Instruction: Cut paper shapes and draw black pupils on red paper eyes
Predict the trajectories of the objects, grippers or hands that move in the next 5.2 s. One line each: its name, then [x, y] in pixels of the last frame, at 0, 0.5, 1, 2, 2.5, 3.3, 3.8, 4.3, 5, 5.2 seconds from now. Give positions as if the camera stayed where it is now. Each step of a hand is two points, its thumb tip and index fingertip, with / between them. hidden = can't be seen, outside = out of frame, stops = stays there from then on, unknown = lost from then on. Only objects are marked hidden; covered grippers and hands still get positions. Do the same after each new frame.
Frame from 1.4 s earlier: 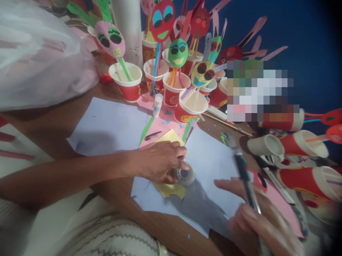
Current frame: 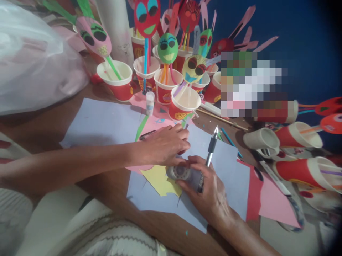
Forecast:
black-grip pen: [208, 160] [201, 215] [173, 215] [167, 200] [179, 208] [226, 215] [230, 213] [236, 206] [206, 221] [249, 172]
left hand: [186, 162]/[178, 154] [190, 169]/[177, 155] stops
right hand: [181, 178]/[190, 166] [211, 232]/[200, 234] [164, 210]/[165, 203] [160, 205]/[160, 206] [175, 225]/[175, 214] [222, 214]/[211, 209] [224, 210]/[214, 205] [231, 206]/[220, 201] [207, 219]/[198, 218] [230, 179]/[221, 171]

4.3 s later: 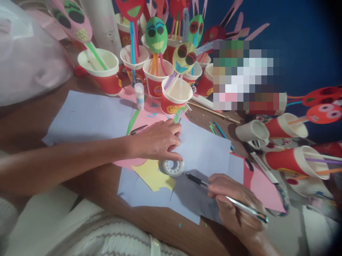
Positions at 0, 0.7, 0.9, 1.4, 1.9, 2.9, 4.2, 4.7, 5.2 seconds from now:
black-grip pen: [226, 197] [194, 214] [239, 162] [195, 151] [194, 152] hidden [166, 126] [164, 131] [180, 128]
left hand: [182, 160]/[168, 152] [181, 161]/[167, 152] [182, 161]/[167, 151] [183, 159]/[167, 152] [187, 194]/[179, 172] [168, 193]/[177, 179] [173, 203]/[178, 179] [176, 205]/[178, 178] [172, 207]/[178, 179]
right hand: [221, 197]/[210, 192] [196, 211]/[187, 211] [220, 171]/[211, 162] [172, 171]/[182, 159] [177, 169]/[181, 160] unknown

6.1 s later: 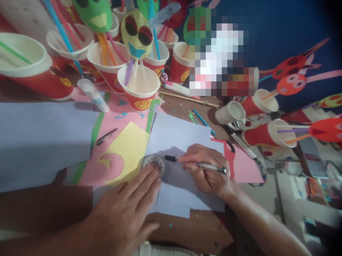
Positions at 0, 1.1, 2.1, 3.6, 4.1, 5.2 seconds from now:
black-grip pen: [194, 164] [184, 232] [185, 227] [167, 163] [166, 160] [196, 154]
small clear tape roll: [153, 166] [153, 166] [153, 166] [153, 166] [151, 168] [123, 147]
left hand: [157, 219]/[161, 184] [137, 200]/[160, 175] [137, 200]/[159, 175] [155, 203]/[160, 185] [114, 189]/[142, 175] [120, 156]/[123, 138]
right hand: [187, 164]/[180, 164] [168, 234]/[171, 217] [175, 236]/[170, 218] [160, 186]/[155, 171] [165, 176]/[155, 172] [196, 168]/[185, 152]

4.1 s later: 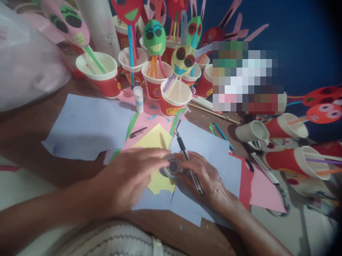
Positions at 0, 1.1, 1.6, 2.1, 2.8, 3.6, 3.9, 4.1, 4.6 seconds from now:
black-grip pen: [188, 161] [218, 157] [220, 167] [223, 180] [199, 151] [221, 149] [216, 149] [211, 152] [204, 154]
small clear tape roll: [172, 166] [154, 142] [154, 139] [154, 139] [154, 139] hidden hidden hidden hidden
black pen cap: [138, 132] [138, 132] [138, 132] [138, 132] [138, 132] [173, 135] [172, 138] [175, 142] [175, 147]
left hand: [148, 172]/[172, 166] [151, 149]/[156, 134] [142, 140]/[150, 122] [143, 141]/[148, 129] [141, 134]/[141, 132] [174, 132]/[176, 137] [175, 135]/[176, 140] [178, 141]/[180, 144] [175, 145]/[173, 150]
right hand: [184, 176]/[179, 168] [220, 171]/[213, 154] unknown

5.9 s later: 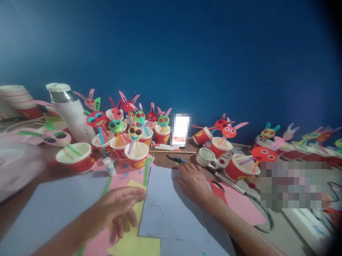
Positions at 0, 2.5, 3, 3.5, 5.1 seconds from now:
pale blue paper sheet: [172, 203] hidden hidden hidden [123, 149]
right hand: [180, 175]/[176, 169] [194, 170]/[193, 173] [188, 177]/[188, 177] [190, 176]/[189, 178] [201, 167]/[193, 166]

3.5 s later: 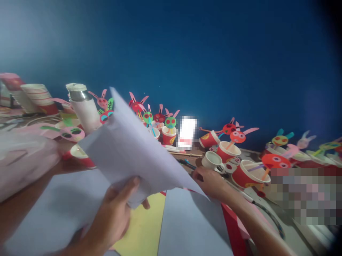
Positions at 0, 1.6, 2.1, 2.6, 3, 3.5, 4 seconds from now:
pale blue paper sheet: hidden [134, 147] [128, 149] [123, 150] [136, 154] [142, 155] [116, 139]
black-handled scissors: hidden [208, 183] [190, 185] [172, 188] [166, 194] [177, 199] [182, 197]
right hand: [196, 179]/[195, 181] [210, 170]/[201, 168] unknown

